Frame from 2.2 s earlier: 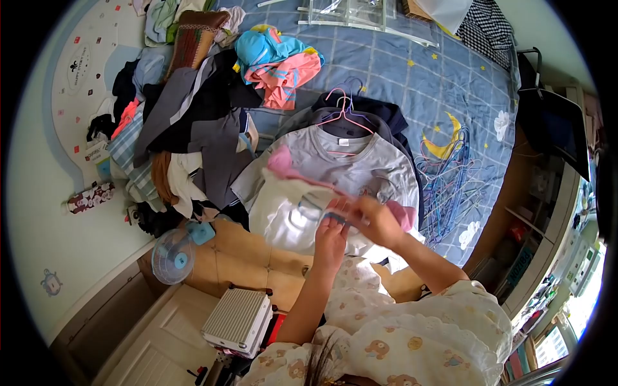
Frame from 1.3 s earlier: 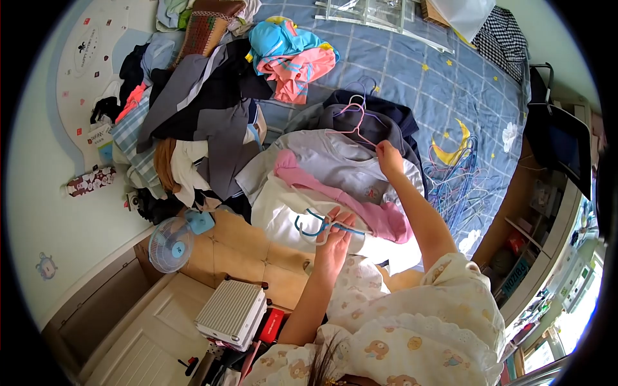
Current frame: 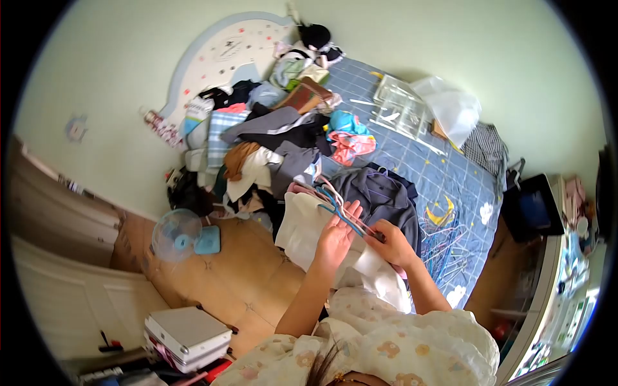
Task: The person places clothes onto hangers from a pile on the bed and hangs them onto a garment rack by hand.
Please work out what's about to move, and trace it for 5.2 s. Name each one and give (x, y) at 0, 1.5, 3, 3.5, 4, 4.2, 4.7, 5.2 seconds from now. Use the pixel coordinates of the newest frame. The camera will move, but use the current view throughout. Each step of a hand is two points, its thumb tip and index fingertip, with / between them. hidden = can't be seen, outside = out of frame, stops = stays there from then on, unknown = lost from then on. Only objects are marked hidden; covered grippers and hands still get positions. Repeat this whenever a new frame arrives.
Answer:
gray T-shirt on pink hanger: (338, 200) outside hidden hidden hidden hidden hidden hidden
right hand: (367, 240)/(370, 235) outside unknown

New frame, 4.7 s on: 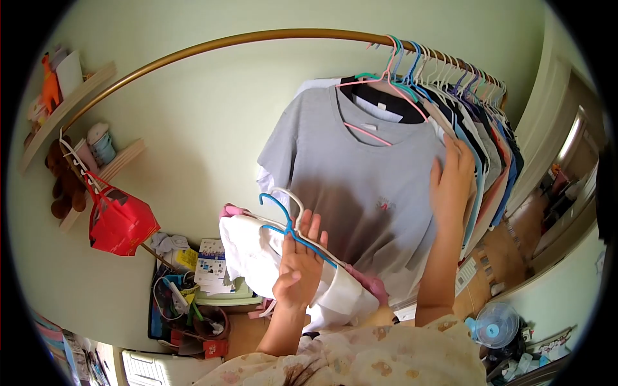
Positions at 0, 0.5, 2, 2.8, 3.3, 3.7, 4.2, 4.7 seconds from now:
gray T-shirt on pink hanger: (357, 193) (359, 110) (359, 110) (359, 110) (359, 110) (359, 110) hidden hidden
pink blouse on white hanger: (367, 282) (362, 269) (355, 182) (382, 167) stops
white shirt on blue hanger: (266, 259) (283, 246) (273, 254) (361, 258) (368, 248) (350, 209) (337, 169) (338, 174)
left hand: (298, 271)/(299, 214) (311, 261)/(312, 205) (298, 269)/(292, 206) (365, 252)/(353, 196) (348, 240)/(335, 190) (325, 230)/(320, 177) (300, 234)/(309, 179) (280, 247)/(297, 196)
right hand: (440, 157)/(448, 141) (363, 267)/(353, 256) (419, 127)/(412, 111) (399, 249)/(397, 241) (398, 234)/(391, 216) (410, 185)/(398, 161) (418, 125)/(412, 106) (427, 158)/(434, 146)

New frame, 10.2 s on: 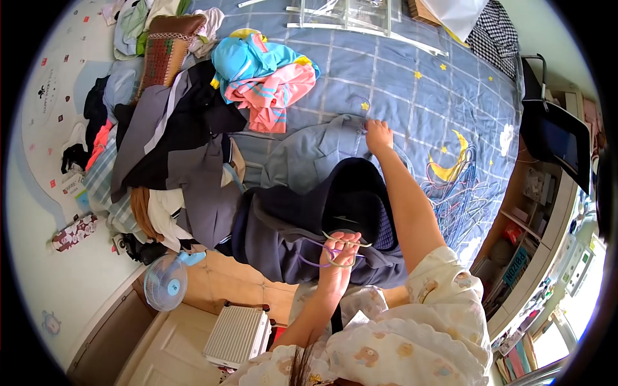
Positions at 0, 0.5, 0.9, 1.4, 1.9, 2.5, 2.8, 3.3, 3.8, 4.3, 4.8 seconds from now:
dark gray fleece jacket on purple hanger: (290, 243) (297, 252) (290, 315) outside outside outside outside outside outside outside outside
navy hoodie on white hanger: (343, 203) (341, 231) (286, 329) outside outside outside outside outside outside outside outside
light blue blazer on purple hanger: (319, 152) (318, 198) (344, 372) outside outside outside outside outside outside outside outside
left hand: (350, 250)/(342, 234) (347, 275)/(340, 252) (347, 372)/(352, 350) outside outside outside outside outside outside outside outside
right hand: (367, 131)/(368, 126) (379, 208)/(385, 203) (372, 362)/(374, 358) outside outside outside outside outside outside outside outside

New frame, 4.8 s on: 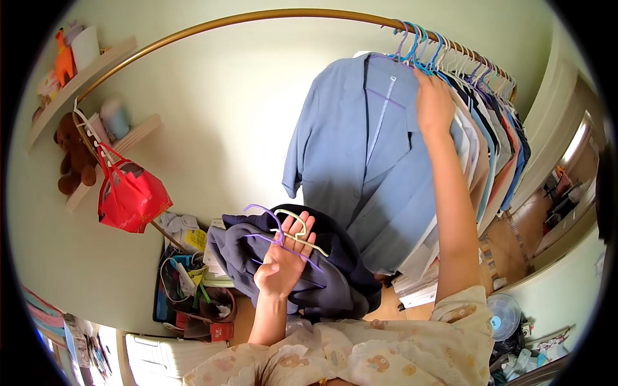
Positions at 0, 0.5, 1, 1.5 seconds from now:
navy hoodie on white hanger: (333, 249) (314, 227) (313, 230) (347, 163)
right hand: (422, 86)/(420, 71) (330, 247)/(326, 237) (323, 219)/(327, 217) (392, 60)/(388, 54)

